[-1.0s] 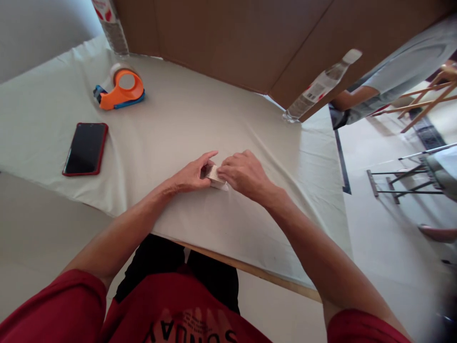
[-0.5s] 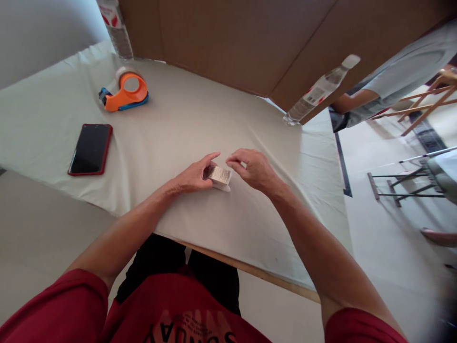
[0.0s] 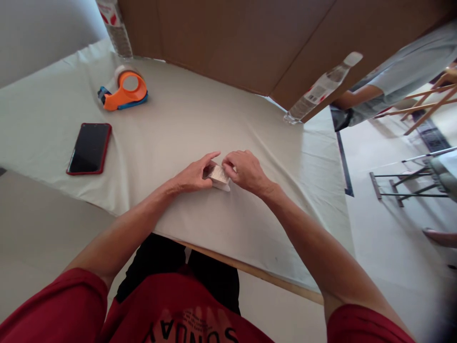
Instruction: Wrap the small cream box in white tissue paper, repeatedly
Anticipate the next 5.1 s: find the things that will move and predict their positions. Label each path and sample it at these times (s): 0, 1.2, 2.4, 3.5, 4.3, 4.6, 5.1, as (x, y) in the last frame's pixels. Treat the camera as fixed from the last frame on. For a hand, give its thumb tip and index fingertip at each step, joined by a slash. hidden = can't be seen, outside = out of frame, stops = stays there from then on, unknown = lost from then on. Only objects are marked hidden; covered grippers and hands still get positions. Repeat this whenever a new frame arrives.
small cream box: (219, 176) (214, 189) (212, 188) (218, 177) (241, 175) (283, 191) (281, 192)
left hand: (210, 182)/(221, 153) (215, 169)/(220, 154) (217, 166)/(203, 165) (206, 159)/(205, 148) (202, 204)/(199, 188) stops
right hand: (225, 164)/(224, 168) (233, 138)/(234, 149) (233, 157)/(225, 159) (230, 186)/(227, 173) (239, 183)/(243, 169) (281, 194)/(292, 181) (216, 183)/(217, 166)

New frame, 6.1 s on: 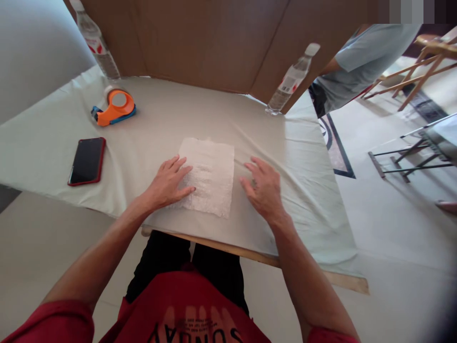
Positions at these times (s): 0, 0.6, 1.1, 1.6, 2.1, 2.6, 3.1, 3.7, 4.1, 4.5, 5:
small cream box: (242, 177) (211, 173) (205, 178) (203, 178) (204, 177) (204, 177) (205, 178) (204, 182) (196, 182) stops
white tissue paper: (206, 176) (206, 176) (206, 176) (206, 176) (201, 172) (205, 163) (207, 164) (206, 165) (204, 166) (201, 166) (207, 164)
left hand: (193, 187)/(192, 168) (193, 196)/(191, 170) (193, 197)/(191, 170) (184, 207)/(189, 182) (181, 195)/(186, 196) (198, 182)/(196, 176) (202, 174)/(196, 177) (202, 175)/(199, 177) (183, 175)/(182, 170) (178, 177)/(171, 174) (189, 174)/(186, 173)
right hand: (240, 179)/(242, 165) (209, 181)/(208, 163) (201, 185)/(198, 168) (202, 187)/(201, 164) (208, 215)/(208, 189) (215, 180)/(215, 181) (213, 177)/(216, 179) (210, 177)/(207, 175) (201, 184)/(196, 183) (202, 182)/(198, 182) (202, 181)/(196, 179)

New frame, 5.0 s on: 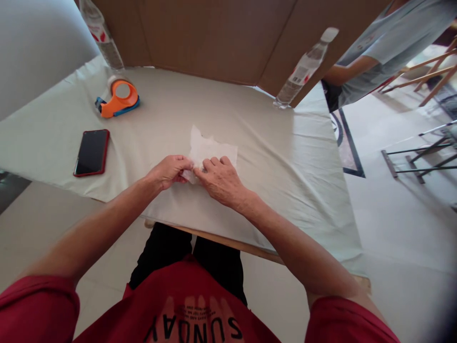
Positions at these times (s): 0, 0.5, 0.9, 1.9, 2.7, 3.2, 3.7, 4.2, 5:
small cream box: (200, 174) (206, 176) (208, 175) stops
white tissue paper: (211, 157) (217, 160) (218, 165) (215, 165) (209, 160) (205, 160) (207, 161) (206, 161) (213, 157)
left hand: (192, 167)/(189, 166) (201, 171)/(207, 170) (204, 171)/(205, 169) (207, 174)/(206, 172) (208, 173)/(207, 175) (207, 175)/(208, 162) (208, 175)/(211, 165) (209, 175)/(210, 171) (208, 174)/(210, 172)
right hand: (206, 174)/(199, 172) (213, 179)/(205, 169) (229, 179)/(239, 166) (220, 168)/(227, 176) (215, 166)/(217, 170) (211, 179)/(207, 170) (219, 171)/(212, 165) (219, 157)/(220, 157) (212, 152)/(214, 148)

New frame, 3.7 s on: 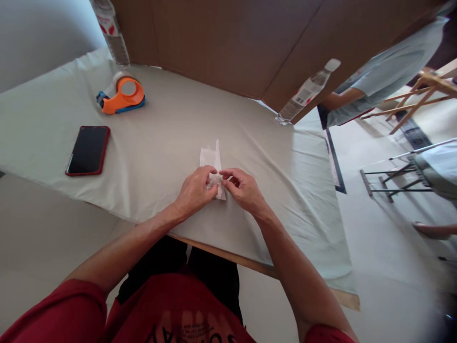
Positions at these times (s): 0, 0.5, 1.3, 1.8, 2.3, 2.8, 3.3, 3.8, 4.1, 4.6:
small cream box: (213, 185) (212, 186) (213, 185) (213, 186) (212, 194) (212, 188) (214, 185) stops
white tissue paper: (213, 171) (212, 171) (219, 167) (216, 176) (212, 191) (213, 180) stops
left hand: (212, 185)/(215, 174) (213, 185)/(214, 180) (212, 183)/(213, 181) (211, 182)/(203, 173) (208, 189)/(207, 185) (210, 180)/(203, 182) (217, 176)/(213, 161) (218, 177)/(213, 160) (216, 176)/(209, 168) (215, 177)/(211, 167)
right hand: (223, 181)/(216, 174) (223, 166)/(224, 166) (219, 162)/(220, 157) (217, 175)/(221, 175) (217, 201)/(215, 193) (220, 178)/(220, 180) (225, 173)/(228, 182) (229, 175)/(226, 178) (228, 175)/(220, 178) (229, 175)/(222, 176)

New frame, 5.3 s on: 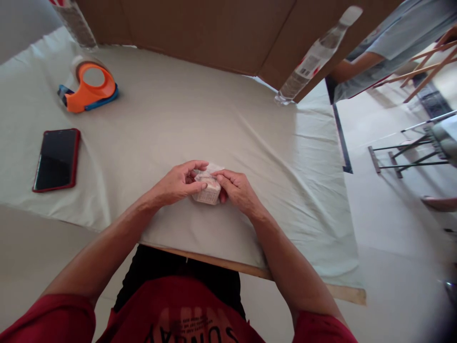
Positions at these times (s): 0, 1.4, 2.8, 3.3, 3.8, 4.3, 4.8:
left hand: (207, 185)/(209, 167) (210, 179)/(210, 162) (210, 180)/(209, 156) (209, 180)/(209, 157) (210, 178)/(211, 162) stops
right hand: (217, 177)/(206, 179) (216, 173)/(213, 176) (211, 172)/(210, 176) (214, 167)/(213, 174) (213, 172)/(209, 180) (212, 185)/(205, 178) (208, 191)/(205, 182)

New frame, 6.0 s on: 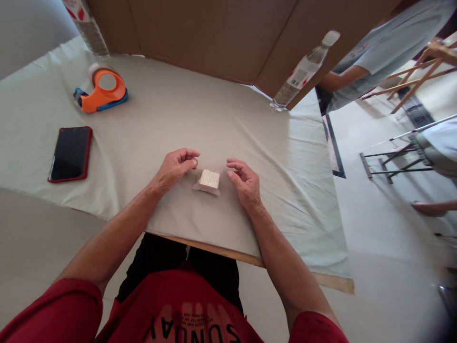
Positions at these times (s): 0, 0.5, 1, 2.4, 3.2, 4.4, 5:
white tissue paper: (208, 183) (208, 182) (210, 182) (207, 167) (209, 167) (207, 160) (205, 178)
left hand: (198, 162)/(200, 157) (204, 172)/(204, 169) (204, 176)/(204, 171) (201, 159)/(198, 166) (202, 169)/(194, 166) (194, 156)/(197, 152) (192, 172)/(199, 167)
right hand: (228, 172)/(227, 168) (215, 177)/(211, 172) (214, 167)/(212, 171) (214, 154)/(220, 149) (219, 153)/(216, 161) (223, 177)/(217, 168) (209, 181)/(208, 164)

